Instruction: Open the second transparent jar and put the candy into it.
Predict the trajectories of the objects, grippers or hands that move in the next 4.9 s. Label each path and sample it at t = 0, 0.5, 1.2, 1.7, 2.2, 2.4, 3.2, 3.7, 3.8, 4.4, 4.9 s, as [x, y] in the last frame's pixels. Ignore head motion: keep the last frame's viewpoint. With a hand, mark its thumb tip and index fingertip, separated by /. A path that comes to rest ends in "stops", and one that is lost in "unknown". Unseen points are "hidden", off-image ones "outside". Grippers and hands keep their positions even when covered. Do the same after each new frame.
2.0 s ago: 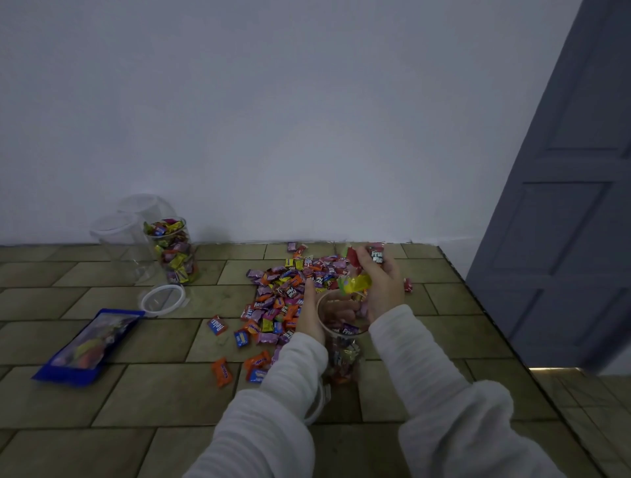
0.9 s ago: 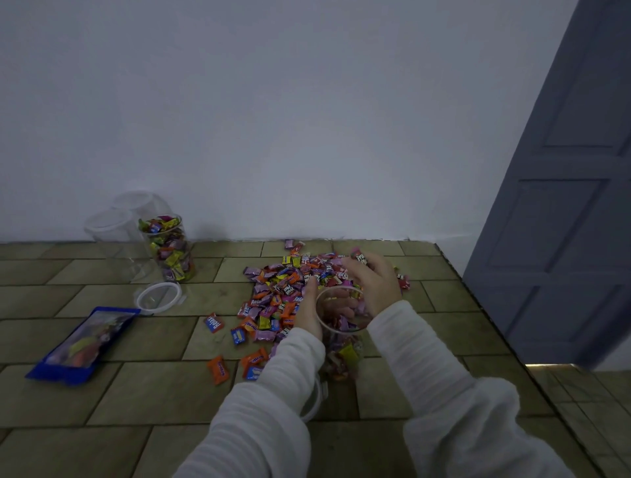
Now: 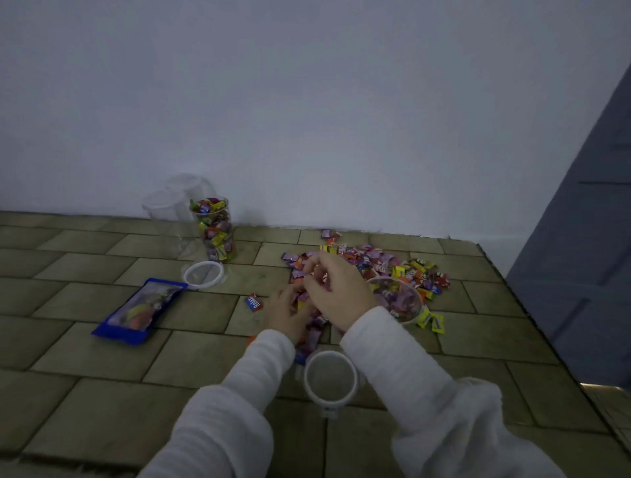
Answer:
handful of wrapped candies: hidden hidden hidden hidden [307, 284] [320, 283] [375, 230] [416, 247] [413, 247] [418, 250] [409, 256]
handful of wrapped candies: hidden hidden hidden [276, 302] [257, 305] [259, 305] [326, 245] [364, 254] [368, 255] hidden hidden
left hand: [316, 301]/[312, 291] [282, 321]/[266, 292] [288, 306]/[279, 289] [282, 301]/[274, 304] [266, 293]/[260, 303] [264, 289]/[265, 304] [314, 219]/[327, 241] [376, 234]/[384, 243] [382, 237]/[389, 247] [377, 252]/[392, 271] [348, 264]/[390, 288]
right hand: [308, 275]/[306, 272] [281, 357]/[289, 299] [288, 307]/[294, 285] [288, 295]/[300, 292] [296, 272]/[298, 277] [309, 267]/[308, 278] [393, 207]/[371, 219] [425, 227]/[406, 233] [423, 228]/[405, 233] [425, 231]/[411, 236] [415, 233]/[401, 240]

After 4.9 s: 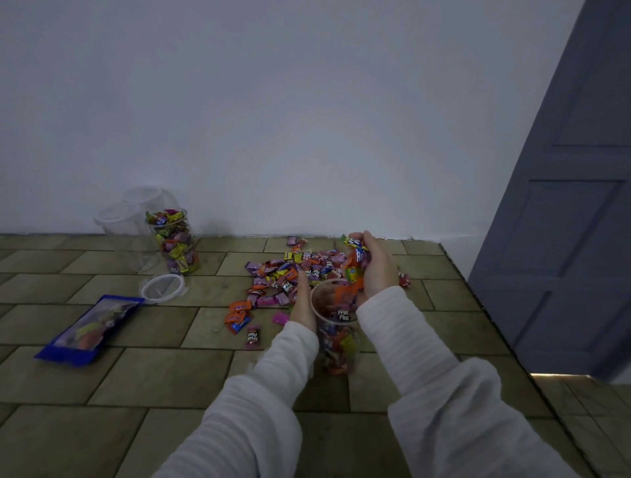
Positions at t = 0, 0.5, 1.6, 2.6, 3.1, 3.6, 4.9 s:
handful of wrapped candies: hidden hidden hidden [318, 257] [317, 256] [321, 246] [374, 244]
handful of wrapped candies: hidden hidden hidden hidden hidden [303, 238] [307, 256]
left hand: [300, 268]/[344, 289] [311, 271]/[348, 295] [312, 275]/[328, 292] [313, 246]/[306, 235] [303, 254]/[300, 251] [303, 237]/[306, 235] [316, 250]/[327, 240]
right hand: [362, 234]/[347, 241] [346, 248]/[348, 252] [349, 266]/[347, 270] [310, 260]/[314, 244] [314, 267]/[318, 255] [317, 253]/[317, 244] [361, 236]/[372, 230]

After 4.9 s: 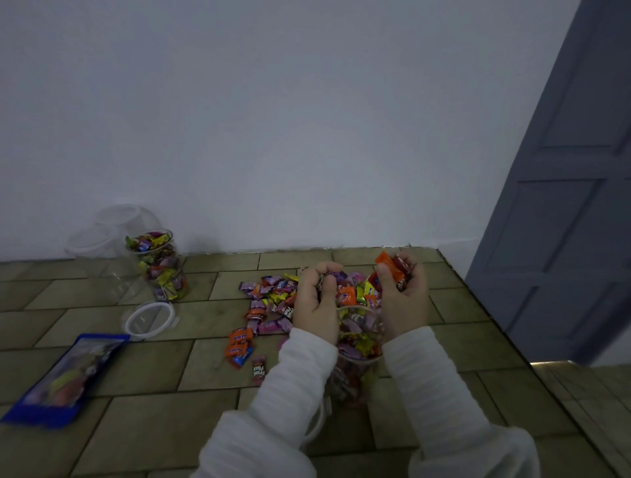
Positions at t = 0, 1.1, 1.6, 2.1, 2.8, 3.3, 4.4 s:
handful of wrapped candies: [393, 269] [386, 270] [373, 272] [359, 292] [351, 309] hidden hidden
left hand: [329, 277]/[343, 268] [325, 280]/[341, 281] [318, 300]/[352, 317] [333, 318]/[346, 322] [329, 316]/[344, 316] [333, 313]/[346, 320] [317, 300]/[318, 289]
right hand: [377, 259]/[389, 253] [373, 263]/[384, 255] [361, 265]/[367, 256] [355, 295]/[354, 279] [347, 313]/[344, 305] [351, 293]/[347, 290] [353, 303]/[340, 288]

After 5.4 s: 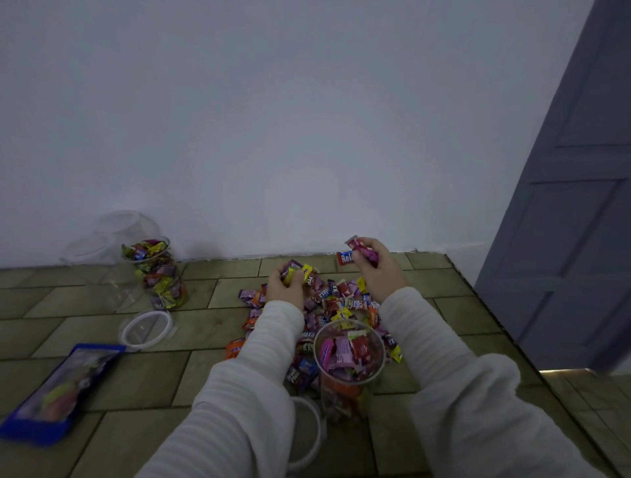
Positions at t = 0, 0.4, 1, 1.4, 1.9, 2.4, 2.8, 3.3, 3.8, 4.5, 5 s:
handful of wrapped candies: [359, 252] [372, 257] [371, 271] [369, 272] [371, 270] [371, 297] hidden hidden hidden hidden hidden
handful of wrapped candies: [297, 273] [303, 274] [306, 301] hidden hidden hidden hidden hidden hidden hidden hidden
left hand: [303, 271]/[298, 260] [308, 272]/[301, 259] [324, 300]/[314, 285] [339, 302]/[335, 305] [299, 297]/[335, 299] [302, 292]/[347, 299] [310, 295]/[346, 303] [311, 296]/[350, 311] [317, 298]/[349, 312] [332, 291]/[341, 294] [352, 293]/[355, 289]
right hand: [355, 250]/[351, 243] [368, 254]/[366, 246] [364, 267]/[365, 259] [361, 268]/[361, 257] [365, 267]/[367, 258] [363, 296]/[361, 291] [351, 299]/[337, 311] [346, 344]/[338, 325] [347, 346]/[331, 322] [368, 296]/[358, 288] [398, 298]/[395, 287]

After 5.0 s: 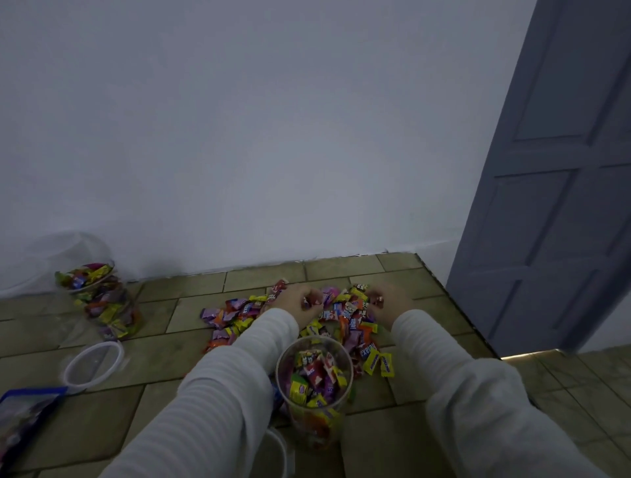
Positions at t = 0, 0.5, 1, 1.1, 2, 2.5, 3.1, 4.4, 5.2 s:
round clear jar lid: [272, 456] [272, 456] [272, 456] [272, 456] [272, 456] [272, 456] [272, 456] hidden [257, 468]
handful of wrapped candies: hidden [351, 289] [346, 282] [348, 279] [341, 266] [339, 295] [339, 294] hidden hidden
handful of wrapped candies: hidden hidden [322, 282] [317, 279] [279, 273] [279, 322] hidden hidden hidden
left hand: [320, 304]/[323, 300] [334, 295]/[338, 282] [314, 291]/[323, 278] [310, 282]/[320, 276] [278, 273]/[274, 257] [286, 323]/[279, 304] [270, 325]/[297, 330] [275, 332]/[309, 341] [246, 428]/[240, 400]
right hand: [368, 306]/[365, 293] [353, 296]/[350, 278] [346, 290]/[340, 283] [342, 286]/[340, 277] [327, 267]/[328, 254] [324, 288]/[326, 274] [326, 291]/[325, 278] [294, 381]/[283, 350] [297, 438]/[313, 336]

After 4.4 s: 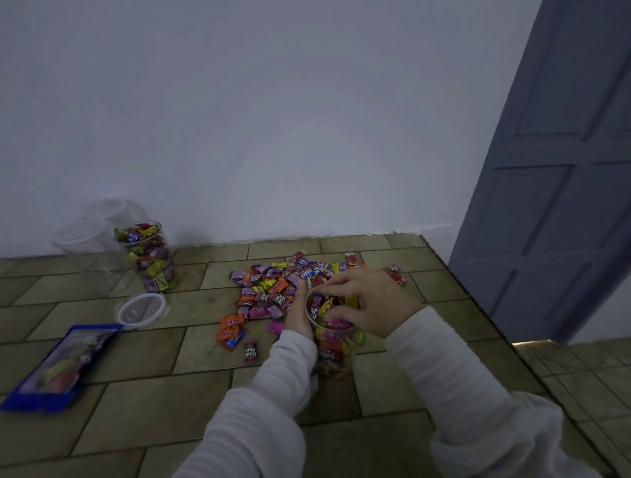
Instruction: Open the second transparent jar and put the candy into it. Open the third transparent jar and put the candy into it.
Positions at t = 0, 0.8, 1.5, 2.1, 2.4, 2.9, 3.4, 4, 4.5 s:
open transparent jar: [333, 333] [334, 328] [316, 280] [226, 233] [212, 227] [200, 232] [186, 218] stops
round clear jar lid: hidden [285, 388] [262, 352] [194, 296] [200, 283] [193, 286] stops
left hand: [304, 278]/[332, 287] [274, 360]/[268, 341] [248, 323]/[250, 317] [172, 301]/[168, 300] [177, 285]/[171, 283] [180, 283]/[179, 287] [114, 273]/[104, 282] [106, 262]/[69, 256] [109, 258]/[67, 239]
right hand: [323, 308]/[314, 288] [325, 350]/[335, 283] [305, 285]/[315, 245] [201, 226]/[229, 204] [187, 221]/[216, 202] [178, 227]/[211, 208] [130, 206]/[125, 203] [85, 237]/[76, 227] [100, 229]/[84, 211]

